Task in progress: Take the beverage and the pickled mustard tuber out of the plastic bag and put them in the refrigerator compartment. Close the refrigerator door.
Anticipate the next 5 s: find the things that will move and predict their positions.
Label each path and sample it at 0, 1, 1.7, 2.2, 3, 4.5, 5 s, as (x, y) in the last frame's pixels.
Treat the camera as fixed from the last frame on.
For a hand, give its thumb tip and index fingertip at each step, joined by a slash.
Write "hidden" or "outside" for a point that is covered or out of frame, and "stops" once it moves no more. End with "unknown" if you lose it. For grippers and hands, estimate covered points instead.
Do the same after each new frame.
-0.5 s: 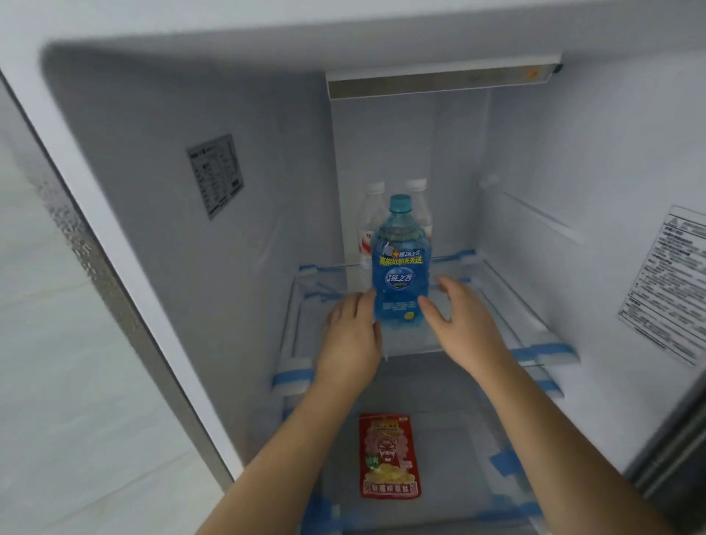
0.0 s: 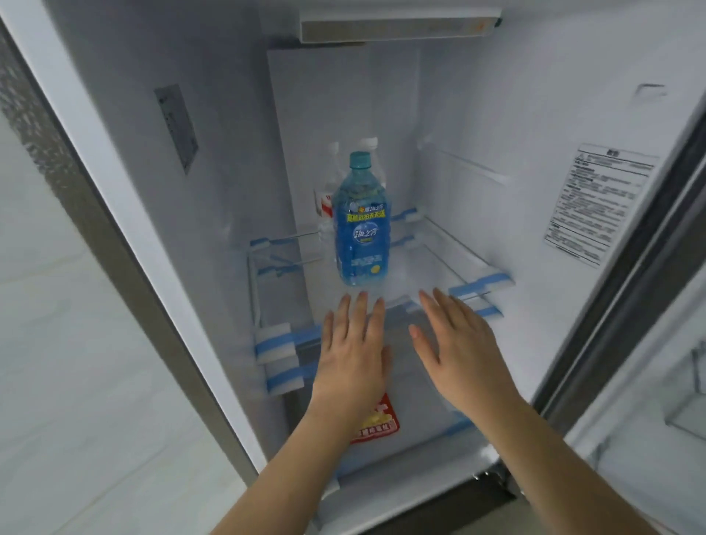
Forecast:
grey refrigerator door: (651, 425) (651, 425) (651, 425) (651, 425) outside outside outside
left hand: (384, 352)/(376, 305) outside/(656, 516) outside outside outside unknown
right hand: (414, 327)/(424, 296) outside outside outside outside outside outside

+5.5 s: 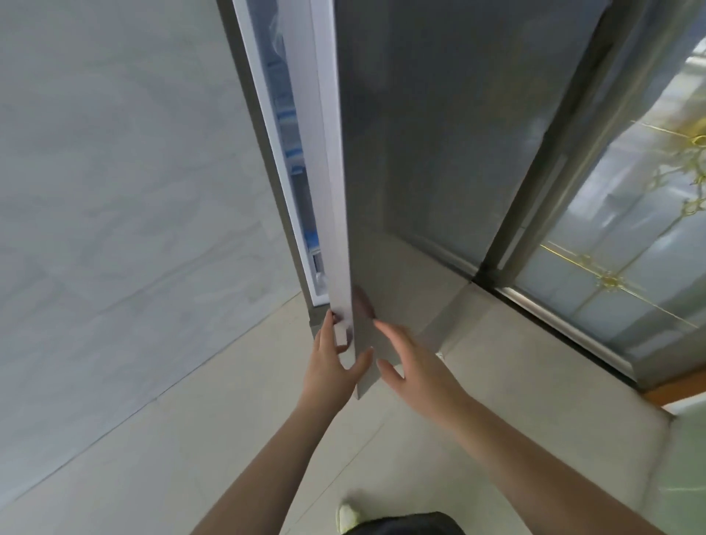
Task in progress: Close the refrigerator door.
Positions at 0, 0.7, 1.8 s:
grey refrigerator door: (425, 165) (410, 118) (375, 97)
left hand: (373, 347)/(337, 308) (338, 240)/(297, 193) (319, 216)/(300, 167)
right hand: (378, 356)/(375, 318) (373, 230)/(387, 185) (350, 201)/(342, 159)

